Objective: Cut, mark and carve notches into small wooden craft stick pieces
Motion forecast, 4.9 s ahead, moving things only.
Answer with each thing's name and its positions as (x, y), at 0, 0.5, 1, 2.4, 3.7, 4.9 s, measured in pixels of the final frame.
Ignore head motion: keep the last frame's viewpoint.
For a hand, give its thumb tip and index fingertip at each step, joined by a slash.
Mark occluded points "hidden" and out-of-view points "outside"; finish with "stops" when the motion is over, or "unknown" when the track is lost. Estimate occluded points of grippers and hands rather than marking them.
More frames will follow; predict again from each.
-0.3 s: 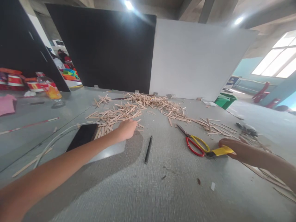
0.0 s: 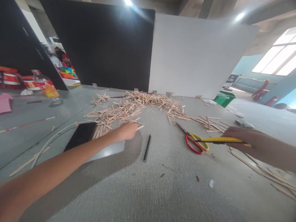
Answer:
yellow utility knife: (224, 141) (195, 145) (200, 144) (205, 164) (204, 163) (203, 166)
marked wooden craft stick: (140, 128) (151, 126) (168, 161) (172, 166) stops
left hand: (139, 134)/(139, 130) (147, 134)/(148, 133) (156, 168)/(161, 167) (161, 183)/(172, 167) (167, 182)/(174, 167) (172, 187)/(179, 174)
right hand: (226, 141)/(221, 143) (192, 145)/(189, 142) (181, 147)/(179, 155) (175, 157)/(178, 166) (173, 157)/(176, 166) (173, 157)/(178, 168)

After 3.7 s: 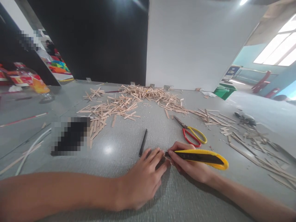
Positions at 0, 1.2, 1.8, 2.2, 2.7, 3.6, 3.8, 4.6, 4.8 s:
yellow utility knife: (199, 158) (200, 161) (202, 166) (204, 168) (200, 163) (200, 164) (200, 164) (199, 163) (199, 162)
left hand: (162, 177)/(170, 161) (167, 182)/(174, 169) (168, 186)/(170, 174) (168, 187)/(173, 170) (168, 187)/(174, 168) (168, 187)/(174, 170) (168, 187)/(174, 170) (167, 187)/(175, 169) (169, 190)/(176, 170)
right hand: (168, 152)/(172, 160) (168, 151)/(174, 162) (170, 153)/(178, 165) (171, 154)/(177, 165) (168, 154)/(171, 161) (168, 154)/(171, 161) (168, 154)/(171, 161) (168, 153)/(172, 161) (168, 152)/(175, 163)

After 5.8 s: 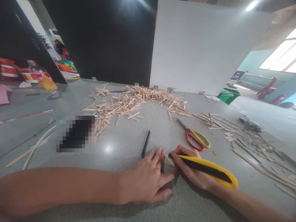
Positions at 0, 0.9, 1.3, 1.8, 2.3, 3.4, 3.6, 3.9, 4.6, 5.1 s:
left hand: (172, 193)/(178, 168) (172, 192)/(177, 170) (172, 192)/(177, 171) (175, 202)/(182, 172) (174, 198)/(179, 172) (170, 197)/(184, 170) (170, 197)/(181, 171) stops

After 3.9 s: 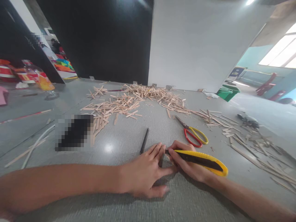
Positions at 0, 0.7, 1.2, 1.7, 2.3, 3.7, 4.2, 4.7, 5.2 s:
yellow utility knife: (198, 160) (198, 159) (198, 159) (199, 161) (201, 161) (211, 169) (213, 148) (203, 148) (186, 146)
marked wooden craft stick: (168, 157) (168, 157) (168, 157) (168, 157) (168, 156) (169, 141) (164, 144) (169, 130) (169, 130)
left hand: (168, 193)/(178, 168) (169, 193)/(180, 168) (169, 193)/(179, 168) (169, 193)/(177, 169) (168, 189)/(181, 169) (170, 165)/(162, 133) (166, 148)/(167, 140) (168, 140)/(168, 123) (171, 138)/(169, 125)
right hand: (168, 150)/(173, 159) (169, 149)/(173, 159) (168, 150)/(172, 159) (168, 149)/(176, 161) (170, 150)/(179, 162) (176, 153)/(175, 154) (184, 138)/(181, 144) (177, 136)/(177, 142) (178, 147)/(179, 124)

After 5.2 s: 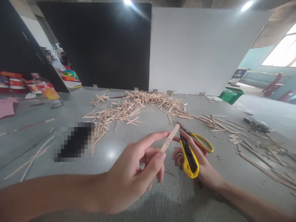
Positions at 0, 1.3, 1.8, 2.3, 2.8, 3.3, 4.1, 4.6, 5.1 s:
yellow utility knife: (189, 157) hidden (201, 165) (190, 171) (182, 175) (179, 171) (181, 170) (179, 170) (183, 167)
marked wooden craft stick: (168, 141) (168, 155) (174, 153) (168, 170) (167, 172) (167, 172) (167, 174) (167, 173) (169, 172)
left hand: (169, 151)/(168, 135) (166, 156)/(171, 160) (165, 152)/(164, 174) (168, 169)/(156, 184) (164, 172)/(154, 182) (162, 174)/(154, 183) (161, 173)/(153, 183) (162, 173)/(153, 183) (166, 170)/(156, 182)

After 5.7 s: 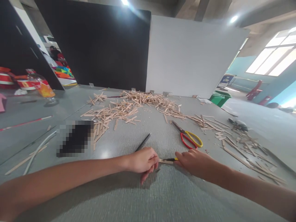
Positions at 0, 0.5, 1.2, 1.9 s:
yellow utility knife: (177, 159) (174, 158) (189, 159) (183, 169)
marked wooden craft stick: (165, 162) (164, 160) (162, 154) (162, 168)
left hand: (161, 161)/(154, 170) (160, 161)/(155, 170) (161, 154)/(159, 165) (166, 178)/(175, 154)
right hand: (178, 160)/(181, 161) (180, 159)/(181, 163) (184, 159)/(181, 162) (183, 173)/(182, 170)

